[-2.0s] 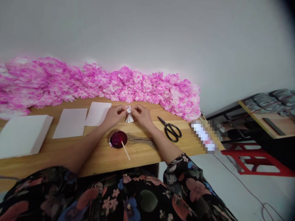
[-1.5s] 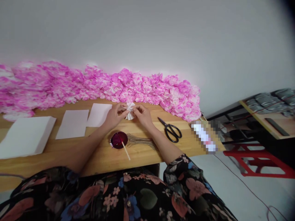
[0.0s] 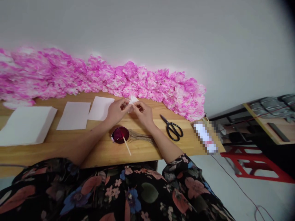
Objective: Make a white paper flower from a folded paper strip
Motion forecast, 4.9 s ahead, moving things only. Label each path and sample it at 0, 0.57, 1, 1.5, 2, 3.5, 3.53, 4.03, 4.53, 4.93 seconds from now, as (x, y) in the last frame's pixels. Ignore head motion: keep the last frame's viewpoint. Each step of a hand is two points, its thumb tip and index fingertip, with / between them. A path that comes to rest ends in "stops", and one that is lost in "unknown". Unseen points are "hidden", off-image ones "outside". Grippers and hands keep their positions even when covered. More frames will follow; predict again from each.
right hand: (133, 105)/(132, 107) (135, 103)/(134, 102) (132, 106)/(130, 107) (133, 104)/(132, 106) (135, 102)/(136, 106) (133, 104)/(136, 106) (134, 104)/(137, 106) (128, 143)/(118, 146) unknown

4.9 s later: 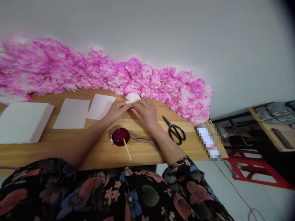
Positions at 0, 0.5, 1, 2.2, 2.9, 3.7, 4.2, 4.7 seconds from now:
white paper flower: (133, 99) (137, 102) (138, 104) (136, 100) (135, 100) (137, 104) stops
right hand: (131, 108)/(131, 105) (138, 105)/(136, 102) (138, 106)/(136, 106) (136, 107)/(134, 106) (135, 108)/(132, 105) (135, 108)/(133, 108) (135, 109)/(134, 111) (135, 108)/(133, 111)

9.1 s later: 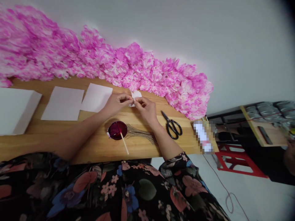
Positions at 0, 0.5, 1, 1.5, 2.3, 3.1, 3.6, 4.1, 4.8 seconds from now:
left hand: (133, 101)/(132, 103) (131, 101)/(131, 102) (131, 102)/(131, 103) (131, 101)/(131, 103) (129, 99)/(128, 102) (132, 99)/(130, 98) (131, 99)/(131, 102) (132, 99)/(130, 102) (130, 93)/(128, 99)
right hand: (134, 101)/(132, 103) (133, 103)/(129, 101) (133, 102)/(130, 102) (133, 101)/(131, 103) (135, 98)/(134, 101) (134, 98)/(134, 100) (133, 98)/(133, 99) (134, 97)/(133, 100) (145, 90)/(141, 97)

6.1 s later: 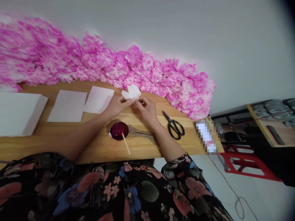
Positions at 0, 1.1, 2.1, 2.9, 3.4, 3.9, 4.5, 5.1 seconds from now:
white paper flower: (132, 93) (133, 95) (134, 97) (136, 95) (133, 99) (136, 101) (136, 100) (139, 98)
left hand: (135, 99)/(131, 104) (131, 100)/(130, 104) (129, 100)/(129, 105) (133, 99)/(127, 106) (130, 96)/(125, 104) (129, 97)/(125, 104) (134, 104)/(133, 96) (131, 99)/(130, 93)
right hand: (134, 100)/(133, 103) (138, 97)/(138, 95) (144, 94)/(143, 96) (139, 97)/(137, 101) (137, 98)/(135, 102) (139, 98)/(140, 105) (140, 98)/(138, 104) (142, 96)/(141, 103)

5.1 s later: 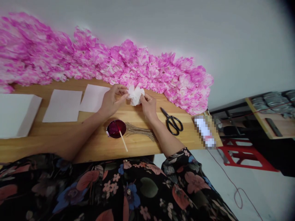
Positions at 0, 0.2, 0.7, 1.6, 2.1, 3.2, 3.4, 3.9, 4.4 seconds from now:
white paper flower: (136, 95) (135, 95) (132, 94) (131, 96) (133, 95) (131, 94) (129, 92) (134, 93) (133, 93)
left hand: (128, 96)/(127, 90) (127, 97)/(127, 91) (132, 101)/(130, 100) (129, 96)/(123, 103) (127, 93)/(124, 102) (128, 99)/(125, 102) (127, 97)/(124, 101) (127, 92)/(125, 100) (120, 89)/(120, 89)
right hand: (139, 92)/(138, 100) (138, 93)/(138, 101) (134, 96)/(134, 102) (133, 97)/(132, 103) (136, 94)/(136, 100) (139, 91)/(133, 95) (136, 93)/(130, 96) (137, 95)/(136, 100) (137, 94)/(136, 100)

